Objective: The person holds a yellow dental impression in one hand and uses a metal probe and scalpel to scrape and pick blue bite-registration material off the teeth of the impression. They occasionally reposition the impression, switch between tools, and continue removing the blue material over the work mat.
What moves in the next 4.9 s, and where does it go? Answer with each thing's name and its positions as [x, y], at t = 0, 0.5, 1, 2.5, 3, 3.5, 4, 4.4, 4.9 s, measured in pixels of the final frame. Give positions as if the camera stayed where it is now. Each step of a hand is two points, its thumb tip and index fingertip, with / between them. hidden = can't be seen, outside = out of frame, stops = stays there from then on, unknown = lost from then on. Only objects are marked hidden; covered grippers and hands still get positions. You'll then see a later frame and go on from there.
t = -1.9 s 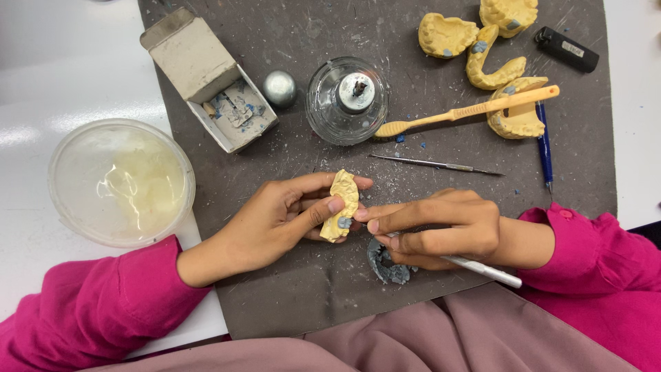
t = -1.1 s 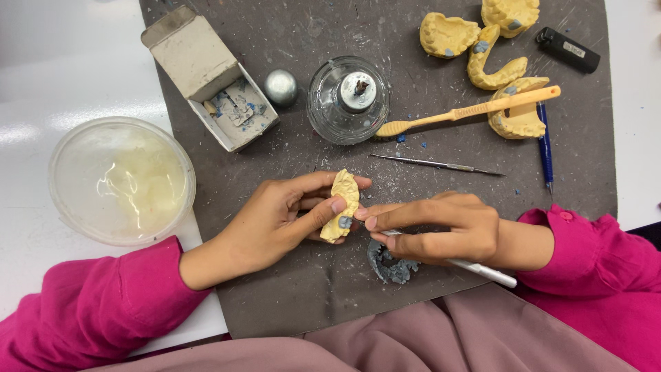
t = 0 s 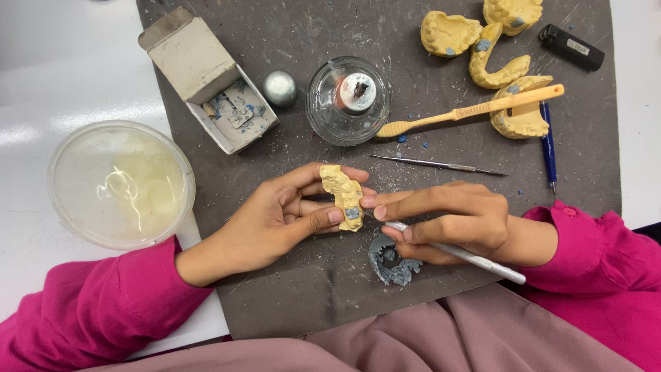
silver-handled scalpel: [442, 245] [444, 253] [438, 255] [436, 255] [435, 252] [440, 250] [445, 252] [438, 251] [428, 249]
left hand: [338, 213]/[360, 172] [339, 218]/[361, 184] [337, 218]/[358, 184] [333, 214]/[348, 181] [333, 215]/[345, 184] [336, 216]/[354, 184] [335, 217]/[353, 186] [334, 214]/[352, 184] [330, 212]/[345, 178]
right hand: [389, 234]/[407, 231] [389, 243]/[405, 236] [390, 235]/[405, 239] [380, 233]/[409, 236] [378, 230]/[400, 234] [379, 232]/[404, 235] [381, 229]/[403, 236] [380, 228]/[399, 233] [370, 227]/[392, 232]

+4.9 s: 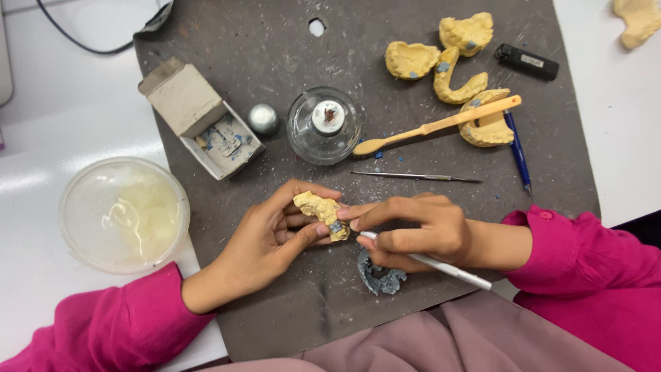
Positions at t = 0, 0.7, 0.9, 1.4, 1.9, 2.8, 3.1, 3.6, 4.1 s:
yellow partial dental cast with blue wax: [323, 214] [293, 202] [293, 199] [294, 194] [297, 198] [298, 196] [299, 195] [301, 194] [304, 189]
silver-handled scalpel: [417, 257] [390, 231] [386, 227] [389, 200] [392, 187] [388, 181] [389, 180] [394, 186] [403, 180]
left hand: [323, 228]/[335, 196] [294, 216]/[303, 184] [294, 213]/[303, 179] [293, 210]/[304, 174] [295, 213]/[307, 176] [296, 210]/[308, 175] [296, 209]/[306, 175] [297, 207]/[309, 172] [301, 207]/[313, 168]
right hand: [361, 240]/[382, 244] [341, 225]/[364, 227] [341, 222]/[362, 224] [341, 205]/[358, 199] [345, 193]/[360, 185] [343, 188]/[357, 180] [344, 187]/[357, 179] [347, 191]/[362, 183] [356, 181]/[372, 171]

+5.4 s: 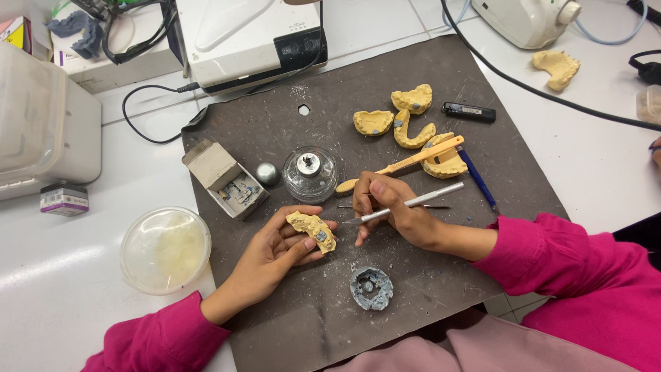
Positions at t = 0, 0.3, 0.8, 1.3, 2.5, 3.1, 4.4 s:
silver-handled scalpel: [402, 205] [402, 204] [397, 223] [401, 234] [398, 244] stops
left hand: [310, 241]/[319, 211] [311, 241]/[319, 211] [309, 231]/[313, 204] [312, 232]/[316, 203] [319, 241]/[313, 227] [321, 240]/[311, 227] [324, 244]/[313, 230]
right hand: [378, 183]/[369, 209] [385, 183]/[369, 210] [352, 225]/[362, 218] [352, 236]/[363, 229] [349, 248]/[360, 239] stops

